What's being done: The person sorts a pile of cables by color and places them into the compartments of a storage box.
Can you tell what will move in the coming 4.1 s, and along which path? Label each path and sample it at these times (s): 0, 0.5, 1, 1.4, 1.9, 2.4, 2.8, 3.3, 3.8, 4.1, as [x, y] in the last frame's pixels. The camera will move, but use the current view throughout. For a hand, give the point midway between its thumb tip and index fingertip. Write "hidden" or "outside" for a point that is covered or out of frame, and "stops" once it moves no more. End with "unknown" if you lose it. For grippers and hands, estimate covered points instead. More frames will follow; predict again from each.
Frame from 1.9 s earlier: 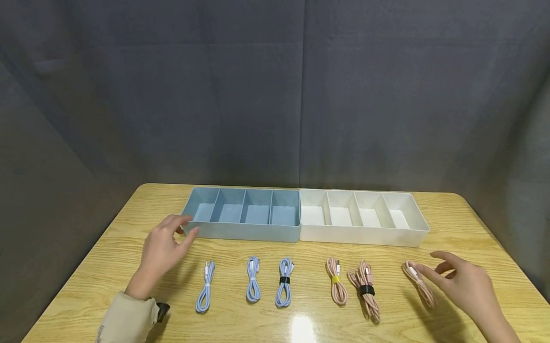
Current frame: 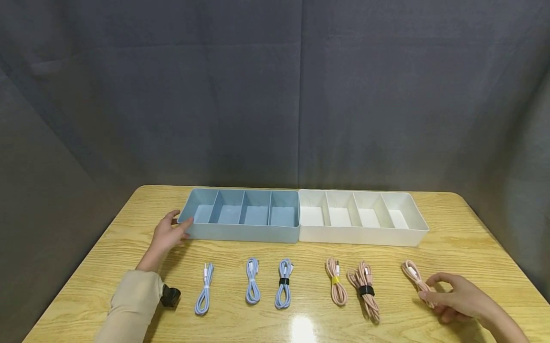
pink cable with white tie: [418, 282] [419, 281] [420, 275] [422, 271] [422, 264] [422, 256] [421, 249] [415, 238] [404, 230] [392, 226]
right hand: [416, 282] [417, 287] [420, 283] [420, 279] [421, 270] [420, 263] [422, 256] [417, 248] [409, 240] [398, 238]

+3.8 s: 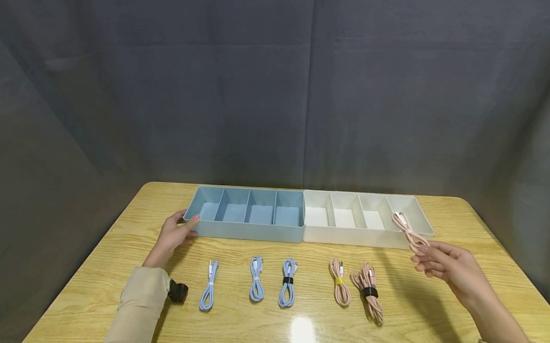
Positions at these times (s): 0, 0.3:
pink cable with white tie: [409, 232] [398, 228]
right hand: [414, 243] [402, 240]

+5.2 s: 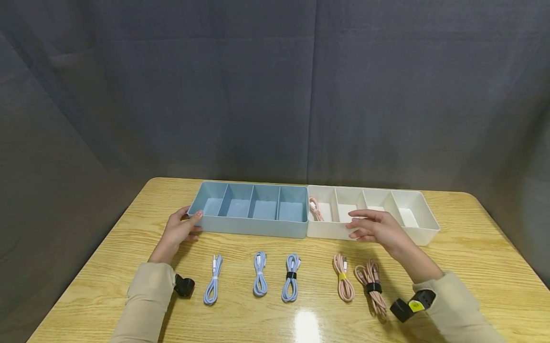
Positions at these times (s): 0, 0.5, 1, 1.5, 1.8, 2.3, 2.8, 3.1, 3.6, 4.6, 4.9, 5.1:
right hand: [348, 214] [352, 219] [355, 226] [361, 232] [366, 236] [378, 240] [384, 247] [381, 253] [374, 262] [369, 271] stops

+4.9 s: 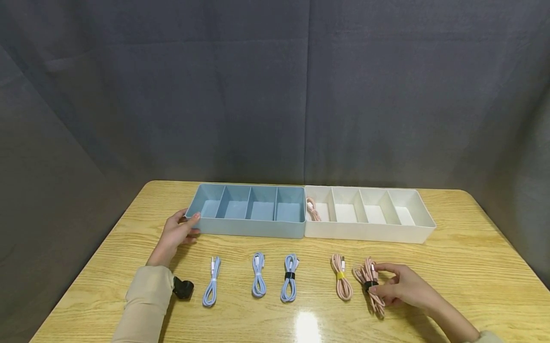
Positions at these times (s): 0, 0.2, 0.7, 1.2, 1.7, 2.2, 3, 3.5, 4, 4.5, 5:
pink cable with black strap: [370, 286] [371, 285] [371, 284] [370, 278] [370, 276] [371, 271] [374, 260] [373, 250] [370, 237] [368, 221] [364, 209]
right hand: [367, 271] [368, 271] [370, 271] [370, 267] [369, 269] [370, 265] [373, 254] [371, 245] [368, 232] [368, 218] [365, 207]

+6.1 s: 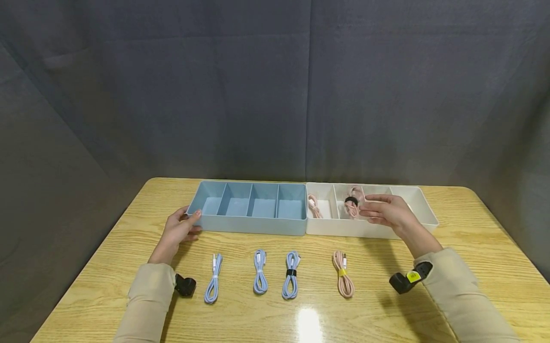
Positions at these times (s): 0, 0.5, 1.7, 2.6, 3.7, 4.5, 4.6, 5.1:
right hand: [361, 199] [361, 201] [363, 212] [355, 227] [341, 245] [334, 251] stops

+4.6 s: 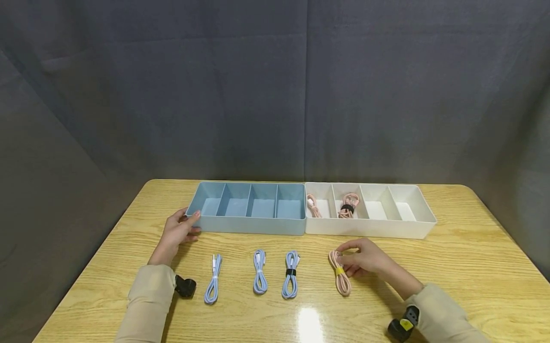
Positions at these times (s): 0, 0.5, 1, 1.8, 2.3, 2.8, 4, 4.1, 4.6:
pink cable with yellow strap: [339, 272] [340, 272] [342, 273] [348, 267] [354, 261] [359, 251] [379, 219] [381, 216] [386, 205]
right hand: [333, 250] [336, 251] [337, 251] [345, 246] [350, 241] [355, 231] [378, 203] [380, 200] [385, 190]

